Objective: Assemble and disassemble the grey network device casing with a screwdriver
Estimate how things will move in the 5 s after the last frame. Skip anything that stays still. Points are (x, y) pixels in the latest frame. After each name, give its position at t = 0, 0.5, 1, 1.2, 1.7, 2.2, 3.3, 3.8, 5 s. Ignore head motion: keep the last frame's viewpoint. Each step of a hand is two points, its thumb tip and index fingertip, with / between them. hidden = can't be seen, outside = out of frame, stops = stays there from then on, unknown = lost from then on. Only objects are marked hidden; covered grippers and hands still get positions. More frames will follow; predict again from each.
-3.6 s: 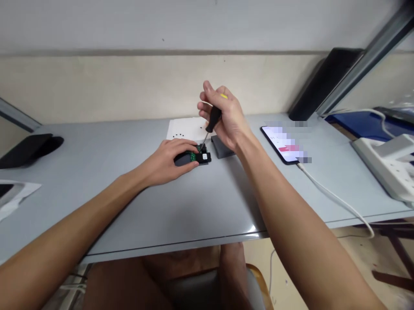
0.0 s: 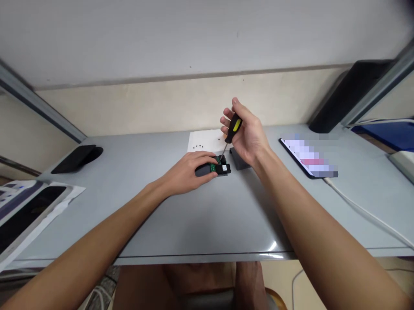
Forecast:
black and yellow screwdriver: (232, 131) (228, 129) (230, 130) (233, 132) (239, 124) (231, 123) (219, 133) (216, 136) (208, 132)
left hand: (217, 173)/(219, 167) (216, 173)/(218, 166) (216, 173)/(220, 166) (216, 173)/(219, 166) (209, 159)/(215, 162) (196, 148)/(198, 146) (191, 145)/(201, 151) (195, 149)/(200, 160) (199, 154)/(199, 163)
right hand: (235, 84)/(234, 110) (242, 80)/(224, 106) (240, 86)/(229, 111) (221, 104)/(232, 123) (237, 106)/(244, 120) (229, 100)/(235, 120) (208, 112)/(221, 128) (204, 117)/(219, 130) (201, 119)/(204, 117)

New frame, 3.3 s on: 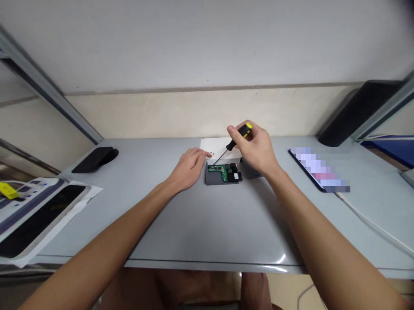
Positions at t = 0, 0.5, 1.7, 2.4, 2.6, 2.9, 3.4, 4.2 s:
black and yellow screwdriver: (234, 143) (231, 145) (224, 142) (231, 144) (228, 142) (224, 146) (220, 148) (225, 146)
left hand: (204, 152)/(212, 158) (208, 156)/(211, 167) (211, 161)/(210, 170) stops
right hand: (226, 124)/(235, 138) (221, 128)/(233, 140) (219, 130)/(220, 127) (219, 123)/(222, 129) (245, 108)/(219, 120) (219, 119)/(225, 132) (211, 122)/(214, 131) (226, 115)/(222, 126)

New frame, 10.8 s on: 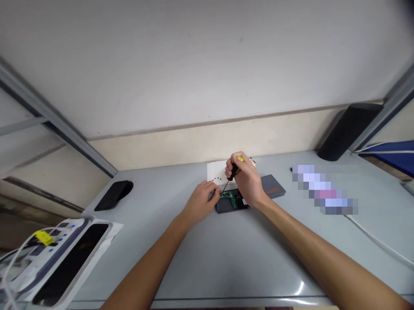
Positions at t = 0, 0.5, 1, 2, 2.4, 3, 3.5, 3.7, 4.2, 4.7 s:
black and yellow screwdriver: (233, 172) (226, 169) (240, 165) (260, 200) (260, 202) (285, 180) (278, 173) (276, 172) (253, 163) (236, 163)
grey device base with circuit board: (231, 201) (229, 203) (233, 200) (220, 201) (220, 200) (226, 198) stops
grey device cover with orange lettering: (272, 187) (272, 187) (272, 187) (238, 197) (236, 196) (241, 197) stops
left hand: (218, 190)/(220, 197) (218, 190)/(220, 196) (221, 192)/(222, 198) (228, 214)/(226, 183) (230, 214)/(228, 189) stops
right hand: (233, 154)/(236, 164) (215, 161)/(220, 167) (241, 150)/(235, 156) (247, 207)/(235, 195) (247, 200)/(243, 199) (299, 167)/(284, 176) (294, 161)/(280, 171) (289, 164)/(276, 170) (253, 144)/(251, 158) (236, 144)/(235, 158)

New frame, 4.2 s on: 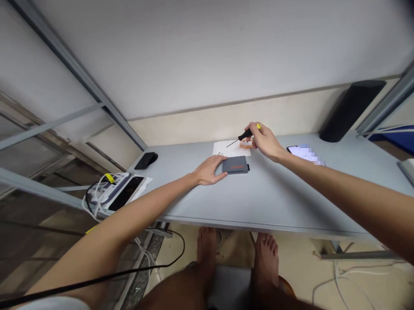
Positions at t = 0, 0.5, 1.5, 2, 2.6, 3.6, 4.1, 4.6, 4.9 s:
black and yellow screwdriver: (245, 135) (234, 138) (263, 142) (249, 145) (241, 148) (235, 149) (251, 144) (263, 147) (262, 146)
grey device base with circuit board: (225, 167) (223, 167) (226, 167) (230, 167) (229, 166) (229, 167) (229, 166) (236, 166) (237, 166)
grey device cover with orange lettering: (235, 164) (234, 164) (227, 163) (230, 159) (230, 158) (229, 159) (229, 159) (237, 158) (237, 158)
left hand: (226, 173)/(228, 159) (226, 175)/(226, 160) (217, 164)/(217, 168) (222, 164)/(220, 155) (219, 164)/(218, 155) (217, 164)/(219, 165) (212, 161)/(218, 161) (234, 163)/(238, 162) (232, 162)/(236, 162)
right hand: (245, 119)/(244, 132) (235, 122)/(234, 134) (274, 136)/(266, 140) (259, 132)/(253, 141) (246, 133)/(244, 145) (236, 142)/(236, 146) (262, 129)/(254, 142) (269, 131)/(265, 143) (269, 130)/(264, 143)

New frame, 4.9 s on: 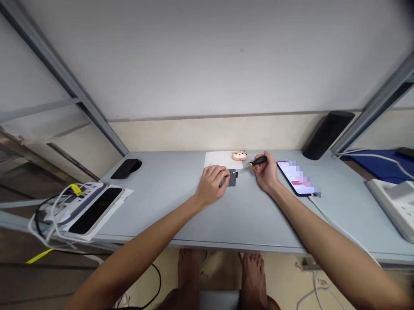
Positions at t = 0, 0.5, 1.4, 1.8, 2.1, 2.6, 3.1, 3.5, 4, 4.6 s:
black and yellow screwdriver: (256, 162) (256, 162) (256, 162) (255, 163) (256, 163) (255, 160) (241, 160) (237, 160) (229, 165) (243, 157)
grey device cover with orange lettering: (232, 172) (232, 173) (233, 173) (232, 173) (232, 172) (232, 172) (233, 172) (223, 172) stops
left hand: (226, 177)/(230, 177) (227, 177)/(230, 175) (228, 178)/(231, 172) (228, 177)/(232, 172) (227, 177)/(232, 174) (224, 177)/(233, 174) (223, 178)/(233, 174) (199, 166)/(206, 160) (199, 167)/(205, 165) (211, 178)/(213, 174)
right hand: (262, 147)/(257, 158) (262, 148)/(258, 158) (262, 149)/(258, 158) (261, 150)/(259, 158) (262, 150)/(260, 158) (263, 147)/(258, 157) (248, 151)/(243, 157) (241, 155)/(238, 159) (231, 165)/(229, 164) (248, 151)/(243, 155)

